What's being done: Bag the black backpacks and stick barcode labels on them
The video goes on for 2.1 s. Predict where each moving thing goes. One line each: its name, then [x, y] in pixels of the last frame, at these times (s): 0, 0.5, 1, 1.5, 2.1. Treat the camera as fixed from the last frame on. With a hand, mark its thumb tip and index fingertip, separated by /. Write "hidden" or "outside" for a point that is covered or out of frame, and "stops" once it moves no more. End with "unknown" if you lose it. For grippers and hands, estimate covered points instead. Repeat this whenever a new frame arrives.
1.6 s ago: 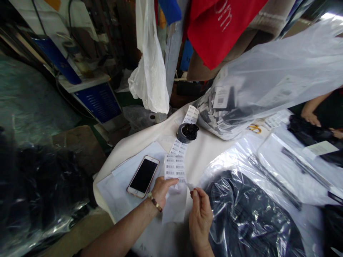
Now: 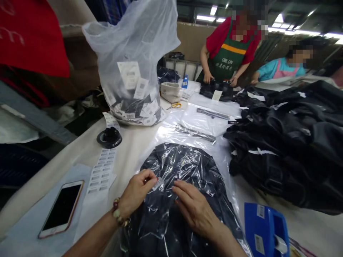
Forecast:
small barcode sticker: [158, 183] [185, 168] [186, 169] stops
black backpack in clear wrap: [180, 200] [187, 192] [188, 188] stops
left hand: [158, 179]/[156, 184] [186, 166]/[183, 168] [188, 168]/[185, 168] [188, 168]/[185, 168] [186, 169]/[188, 170]
right hand: [177, 204]/[170, 191] [173, 202]/[168, 187] [174, 200]/[169, 187] [173, 200]/[169, 186] [176, 197]/[171, 186]

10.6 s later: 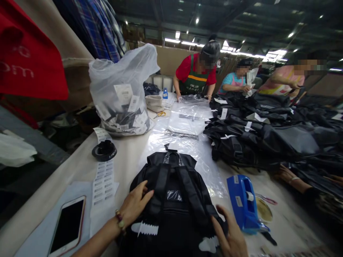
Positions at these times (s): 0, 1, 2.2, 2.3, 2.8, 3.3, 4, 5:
black backpack: [171, 206] [173, 205] [170, 191] [170, 188] [170, 176] [164, 170] [165, 175] [170, 181]
white hang tags: [171, 146] [171, 146] [171, 146] [171, 146] [171, 147] [169, 142] [172, 155] [174, 168]
left hand: [151, 190]/[148, 181] [156, 192]/[152, 175] [170, 178]/[167, 166] [171, 175]/[167, 165] [169, 167]/[169, 160] [169, 167]/[169, 159] [169, 166]/[169, 160] [165, 166]/[168, 163]
right hand: [208, 214]/[210, 202] [191, 193]/[190, 184] [174, 176]/[175, 165] [172, 177]/[174, 166] [174, 152]/[178, 147] [167, 141]/[168, 144] [171, 152]/[173, 151] [176, 165]/[172, 158]

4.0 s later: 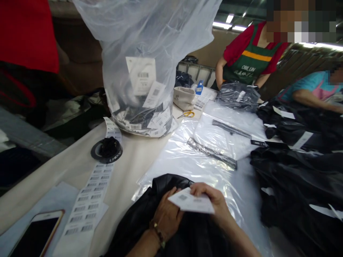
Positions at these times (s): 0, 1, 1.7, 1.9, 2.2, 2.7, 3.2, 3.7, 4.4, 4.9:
black backpack: [171, 227] outside outside outside outside outside outside outside outside [178, 255]
white hang tags: [193, 202] [191, 225] [192, 223] [193, 227] [188, 228] [186, 240] [188, 237] [191, 236] [189, 237] [183, 230]
left hand: [182, 209]/[184, 197] [176, 219]/[182, 209] [188, 225]/[188, 215] [178, 234]/[180, 210] [167, 232]/[172, 203] [174, 233]/[180, 210] outside/[191, 234] outside/[192, 227] [179, 255]/[189, 226] [180, 242]/[184, 217]
right hand: [192, 198]/[196, 196] [195, 222]/[192, 209] [201, 216]/[201, 200] [200, 217]/[199, 207] [195, 219]/[195, 212] [191, 228]/[191, 220] outside/[200, 227] [222, 239]/[218, 220] [217, 212]/[217, 206] outside/[182, 229]

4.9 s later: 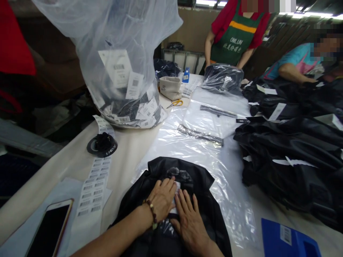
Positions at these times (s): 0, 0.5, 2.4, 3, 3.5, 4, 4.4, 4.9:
black backpack: [173, 214] [175, 216] [180, 191] [178, 189] [178, 188] [176, 191] [177, 191] [175, 196]
white hang tags: [175, 196] [173, 195] hidden [183, 195] stops
clear plastic packing bag: [196, 156] [196, 156] [193, 163] [193, 155] [193, 156] [194, 152] [195, 156] [192, 160]
left hand: [174, 206]/[176, 188] [188, 165]/[182, 160] [198, 193]/[193, 200] [202, 170]/[196, 173] [200, 174]/[197, 179] [194, 165]/[194, 164] [171, 150]/[165, 140] [151, 173]/[144, 159]
right hand: [174, 217]/[175, 196] [169, 213]/[173, 190] [189, 171]/[188, 172] [195, 151]/[194, 157] [198, 158]/[195, 158] [196, 161]/[192, 162] [196, 170]/[194, 171] [191, 184]/[188, 186]

